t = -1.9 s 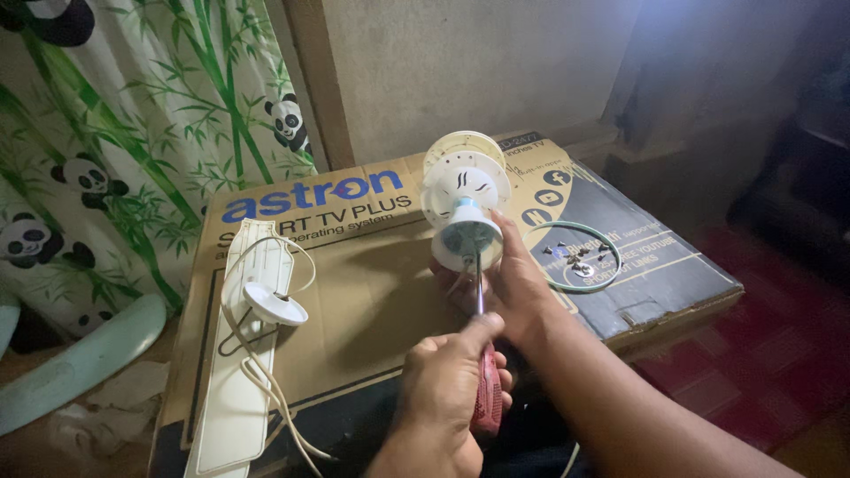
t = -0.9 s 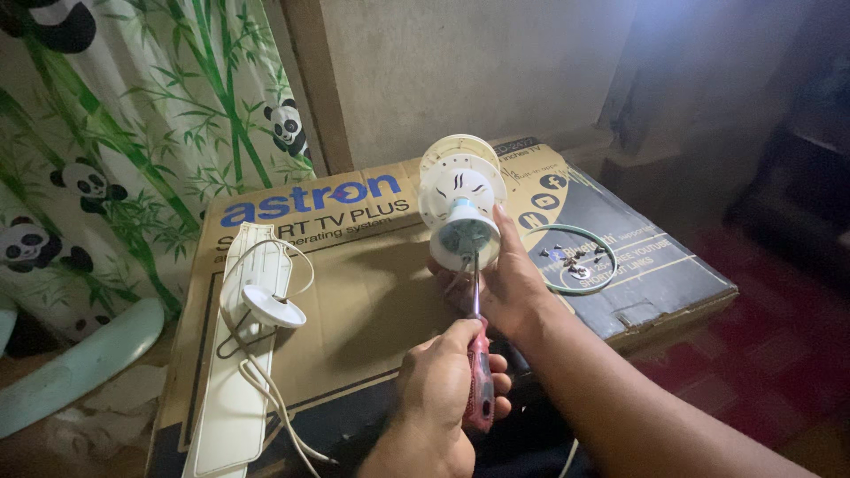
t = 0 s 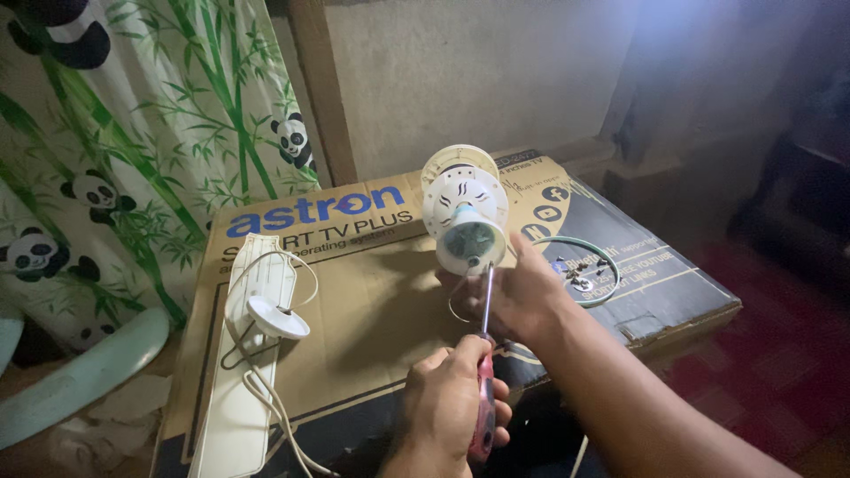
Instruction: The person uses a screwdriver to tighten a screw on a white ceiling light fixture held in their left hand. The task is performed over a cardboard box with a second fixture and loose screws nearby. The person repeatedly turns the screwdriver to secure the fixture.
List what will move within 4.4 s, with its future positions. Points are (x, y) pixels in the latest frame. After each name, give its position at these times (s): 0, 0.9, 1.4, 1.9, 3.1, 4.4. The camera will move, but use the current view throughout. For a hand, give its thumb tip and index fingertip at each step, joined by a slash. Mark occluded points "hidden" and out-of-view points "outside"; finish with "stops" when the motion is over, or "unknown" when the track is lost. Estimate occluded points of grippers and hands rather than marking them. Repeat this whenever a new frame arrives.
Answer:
red-handled screwdriver: (485, 372) (495, 377) (509, 378) (546, 327) (505, 337) (468, 333)
left hand: (483, 339)/(491, 363) (497, 346)/(501, 371) (510, 347)/(514, 371) (554, 318)/(554, 339) (503, 306)/(511, 326) (474, 329)/(476, 340)
right hand: (512, 231)/(450, 251) (519, 276)/(510, 273) (543, 268)/(534, 271) (585, 260)/(580, 259) (504, 198)/(484, 244) (479, 198)/(451, 207)

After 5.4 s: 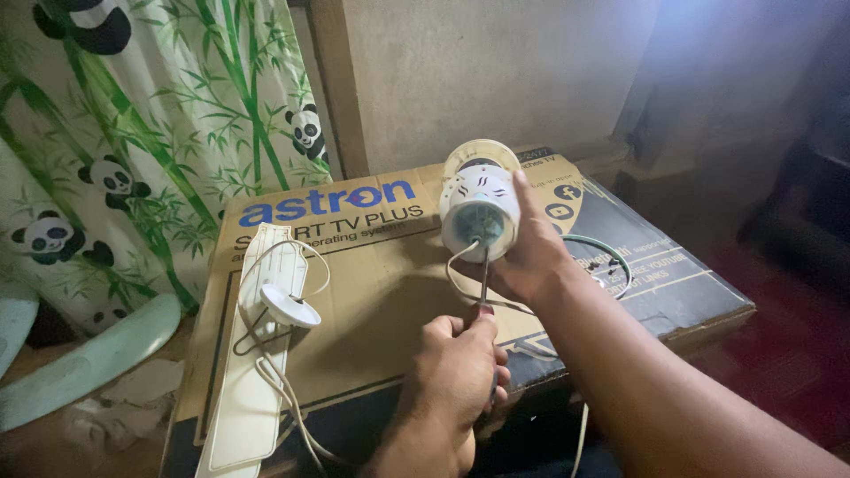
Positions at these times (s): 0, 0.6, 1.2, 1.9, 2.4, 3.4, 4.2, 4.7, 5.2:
red-handled screwdriver: (485, 316) (488, 321) (500, 316) (502, 308) (497, 311) (496, 321) (485, 321) (495, 316) (501, 325)
left hand: (488, 309)/(493, 337) (494, 310)/(496, 342) (504, 309)/(505, 336) (509, 304)/(513, 327) (508, 310)/(503, 334) (511, 317)/(507, 333) (502, 325)/(481, 328) (506, 319)/(507, 331) (506, 309)/(497, 329)
right hand: (522, 171)/(468, 189) (513, 192)/(462, 215) (524, 189)/(474, 214) (526, 188)/(476, 209) (530, 190)/(477, 216) (537, 194)/(475, 215) (532, 194)/(478, 220) (537, 191)/(476, 214) (528, 193)/(482, 214)

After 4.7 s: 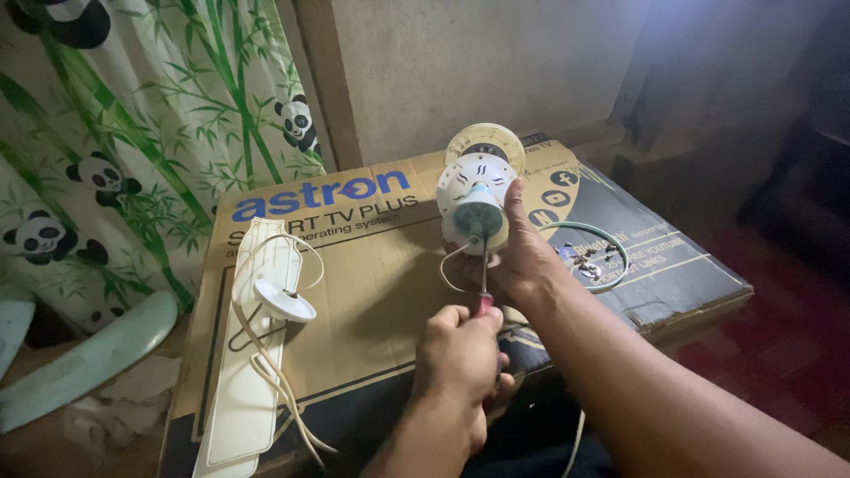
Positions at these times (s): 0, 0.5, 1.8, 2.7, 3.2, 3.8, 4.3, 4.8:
red-handled screwdriver: (485, 308) (491, 318) (490, 328) (487, 322) (501, 329) (491, 327) (489, 333) (491, 337)
left hand: (496, 311)/(497, 324) (496, 301)/(488, 321) (489, 298)/(493, 329) (465, 291)/(493, 324) (483, 310)/(510, 327) (480, 300)/(508, 327) (480, 306)/(504, 331) (486, 312)/(501, 333)

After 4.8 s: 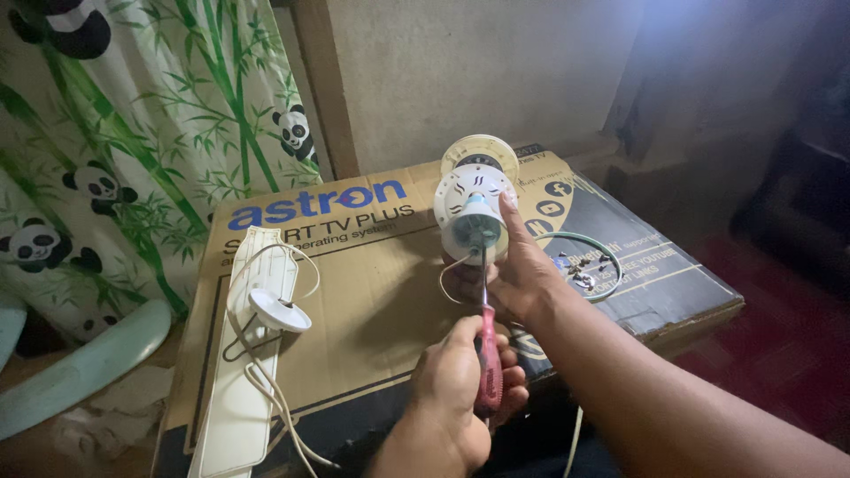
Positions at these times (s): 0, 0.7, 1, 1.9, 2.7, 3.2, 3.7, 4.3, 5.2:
red-handled screwdriver: (489, 343) (483, 338) (481, 340) (478, 335) (479, 337) (477, 337) stops
left hand: (483, 318)/(498, 339) (472, 307)/(491, 334) (489, 318)/(491, 331) (476, 303)/(483, 329) (487, 312)/(476, 328) (470, 312)/(489, 333) stops

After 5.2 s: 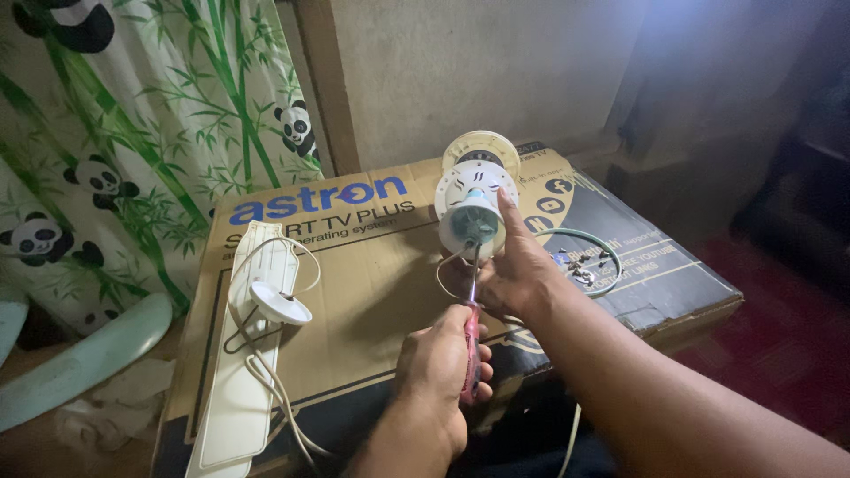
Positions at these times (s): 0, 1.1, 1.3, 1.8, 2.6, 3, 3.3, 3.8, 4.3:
red-handled screwdriver: (471, 335) (479, 334) (478, 335) (475, 335) (472, 337) (472, 337) (472, 339) (486, 300) (490, 320)
left hand: (469, 310)/(484, 331) (479, 313)/(484, 331) (466, 311)/(488, 330) (468, 312)/(484, 330) (482, 313)/(476, 329) (467, 309)/(482, 334) (464, 314)/(478, 337) (486, 298)/(499, 331) (487, 295)/(497, 309)

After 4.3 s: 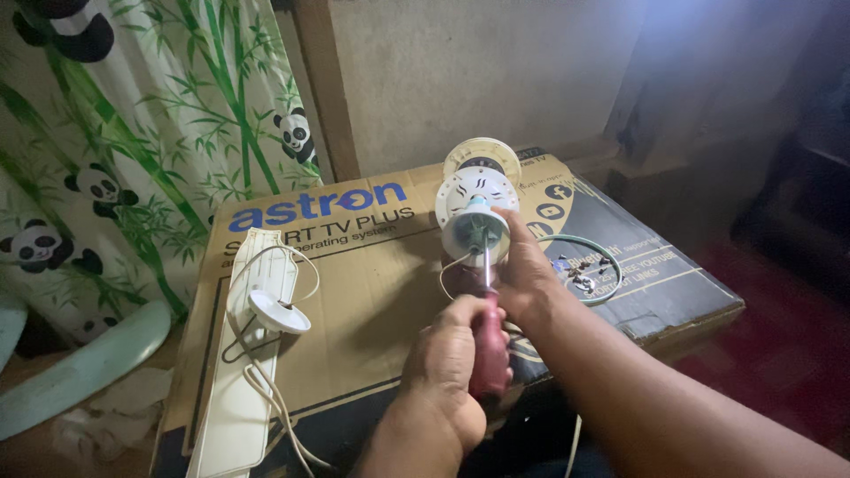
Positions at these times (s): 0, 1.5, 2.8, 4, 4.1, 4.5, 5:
red-handled screwdriver: (489, 325) (509, 312) (489, 319) (483, 306) (491, 305) (482, 303) (477, 308)
left hand: (485, 301)/(495, 314) (496, 286)/(521, 300) (476, 293)/(496, 313) (478, 281)/(499, 287) (480, 283)/(493, 299) (470, 288)/(502, 294) (470, 286)/(496, 283)

